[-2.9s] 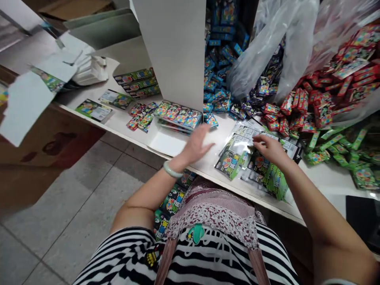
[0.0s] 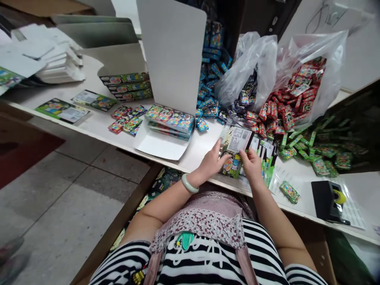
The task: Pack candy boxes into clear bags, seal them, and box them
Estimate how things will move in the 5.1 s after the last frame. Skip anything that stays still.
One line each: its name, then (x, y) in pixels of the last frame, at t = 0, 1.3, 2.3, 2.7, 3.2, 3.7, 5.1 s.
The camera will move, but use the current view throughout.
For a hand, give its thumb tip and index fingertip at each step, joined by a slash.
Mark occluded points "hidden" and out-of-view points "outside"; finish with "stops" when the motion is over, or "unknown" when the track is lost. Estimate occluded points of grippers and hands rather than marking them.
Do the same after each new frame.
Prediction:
clear bag with green and black printed card: (235, 150) (231, 149) (241, 172) (238, 177) (238, 178) (238, 177) (234, 179)
left hand: (230, 155)/(225, 140) (227, 143)/(228, 137) (238, 158)/(236, 142) (234, 156)/(233, 155) (236, 155)/(233, 155) (241, 156)/(235, 153) (233, 156)/(235, 155)
right hand: (239, 150)/(238, 150) (239, 154)/(236, 145) (254, 161)/(261, 149) (252, 162)/(249, 162) (253, 159)/(255, 161) (249, 160)/(250, 160) (283, 167)/(280, 163)

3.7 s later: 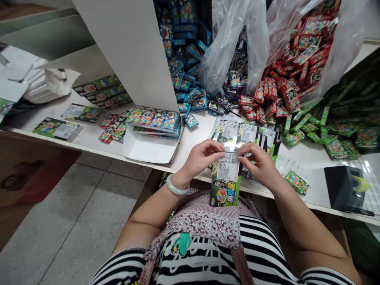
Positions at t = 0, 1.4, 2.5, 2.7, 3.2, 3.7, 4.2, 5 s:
clear bag with green and black printed card: (226, 179) (228, 178) (236, 181) (229, 180) (228, 178) (216, 153) (222, 152) (227, 152)
green candy box: (294, 138) (294, 138) (294, 138) (294, 138) (294, 138) (292, 134) (296, 136) (263, 146)
left hand: (226, 155)/(221, 151) (222, 154)/(223, 152) (234, 157)/(233, 156) (231, 155)/(230, 156) (232, 156)/(227, 150) (206, 133)/(207, 127) (212, 149)/(204, 138) (219, 164)/(226, 139)
right hand: (238, 157)/(240, 157) (284, 157)/(281, 152) (252, 155)/(256, 156) (234, 152)/(239, 153) (229, 151)/(233, 150) (284, 136)/(287, 133) (296, 136)/(303, 134) (269, 151)/(267, 139)

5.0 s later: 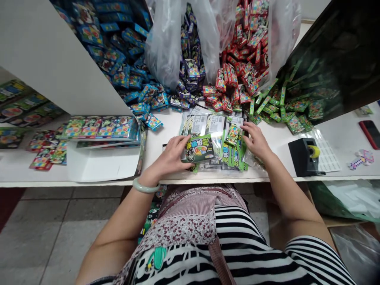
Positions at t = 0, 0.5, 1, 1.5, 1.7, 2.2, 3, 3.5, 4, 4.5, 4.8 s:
clear bag with green and black printed card: (197, 150) (200, 149) (201, 154) (201, 156) (200, 153) (202, 158) (199, 154) (194, 151) (192, 150) stops
green candy box: (233, 135) (224, 149) (226, 155) (225, 154) (227, 149) (225, 157) (215, 150) hidden hidden hidden hidden
red candy box: (250, 82) (250, 82) (250, 82) (250, 82) (250, 82) (250, 82) (250, 82) (247, 80) (250, 87) (221, 127) (227, 132)
left hand: (192, 163)/(193, 136) (194, 165)/(193, 136) (193, 170)/(194, 140) (194, 173)/(198, 143) (193, 172)/(195, 141) (197, 175)/(198, 144) (196, 170)/(195, 142) (192, 167)/(189, 139) (190, 164)/(186, 138) stops
right hand: (239, 139)/(235, 128) (227, 162)/(220, 140) (229, 165)/(217, 149) (227, 162)/(215, 148) (228, 159)/(218, 143) (224, 168)/(216, 151) (212, 151)/(210, 146) (247, 91)/(246, 87) (244, 86)/(244, 84) (229, 127)/(222, 125) (230, 140)/(229, 123)

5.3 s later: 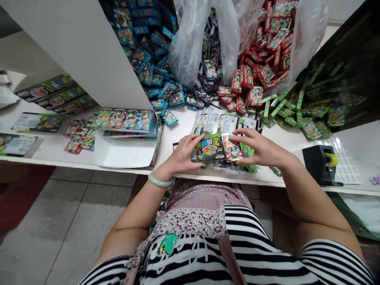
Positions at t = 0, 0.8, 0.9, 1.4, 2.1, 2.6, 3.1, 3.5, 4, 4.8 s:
clear bag with green and black printed card: (208, 149) (209, 147) (209, 149) (201, 149) (195, 148) (200, 150) (197, 148) (201, 148) (209, 153) (208, 152)
red candy box: (232, 147) (222, 144) (219, 144) hidden hidden hidden hidden hidden hidden hidden
purple candy box: hidden hidden hidden (203, 97) (223, 115) (238, 128) (239, 136) (242, 134) (232, 149) (229, 147)
left hand: (204, 165)/(205, 135) (207, 166)/(206, 136) (207, 166)/(206, 136) (200, 168)/(195, 135) (195, 164)/(189, 136) (199, 166)/(197, 138) (197, 164)/(193, 138) (199, 165)/(195, 138) (204, 170)/(205, 140) (204, 170)/(207, 140)
right hand: (239, 161)/(227, 139) (228, 154)/(222, 138) (229, 150)/(222, 138) (202, 101)/(201, 93) (231, 117)/(231, 110) (243, 135)/(245, 129) (245, 141)/(252, 130) (240, 144)/(238, 130) (235, 160)/(225, 146) (231, 158)/(223, 145)

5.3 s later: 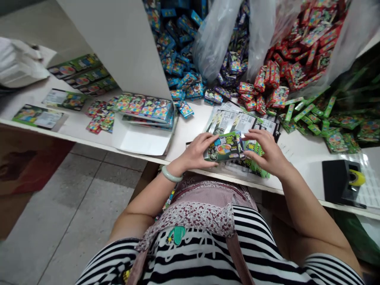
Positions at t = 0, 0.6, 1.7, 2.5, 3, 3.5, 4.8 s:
clear bag with green and black printed card: (222, 147) (205, 152) (216, 141) (223, 151) (225, 150) (229, 159) (226, 171)
blue candy box: (185, 110) (183, 110) (251, 140) (247, 150) (250, 148) (244, 138) (231, 152)
left hand: (218, 166)/(222, 135) (204, 177)/(198, 136) (213, 159)/(213, 129) (217, 167)/(225, 139) (219, 166)/(225, 137) (230, 155)/(228, 137) (221, 160)/(222, 148)
right hand: (241, 155)/(240, 136) (187, 112)/(192, 108) (249, 149)/(253, 131) (249, 160)/(238, 143) (240, 164)/(236, 132) (247, 149)/(244, 138) (241, 156)/(236, 154)

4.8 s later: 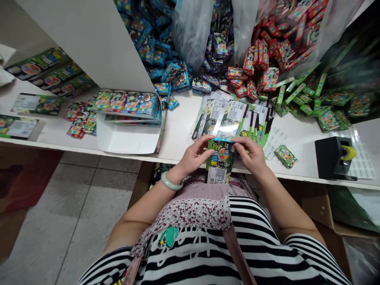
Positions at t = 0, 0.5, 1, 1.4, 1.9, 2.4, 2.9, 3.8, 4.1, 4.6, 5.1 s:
blue candy box: (223, 141) (223, 139) (217, 139) (216, 139) (218, 134) (219, 133) (219, 134) (220, 134) (222, 136) stops
left hand: (214, 150)/(214, 138) (216, 137)/(215, 134) (214, 136)/(211, 137) (212, 138)/(212, 138) (215, 146)/(216, 138) (216, 144)/(216, 137) (215, 143)/(216, 136) (217, 143)/(214, 138) (220, 145)/(216, 140) (223, 142)/(216, 140) (219, 142)/(214, 141)
right hand: (233, 144)/(229, 142) (229, 139)/(233, 140) (222, 138)/(227, 140) (222, 139)/(226, 142) (223, 132)/(224, 134) (223, 131)/(224, 133) (224, 131)/(225, 133) (223, 131)/(225, 133) (220, 133)/(230, 133) (223, 134)/(230, 138) (231, 143)/(231, 143)

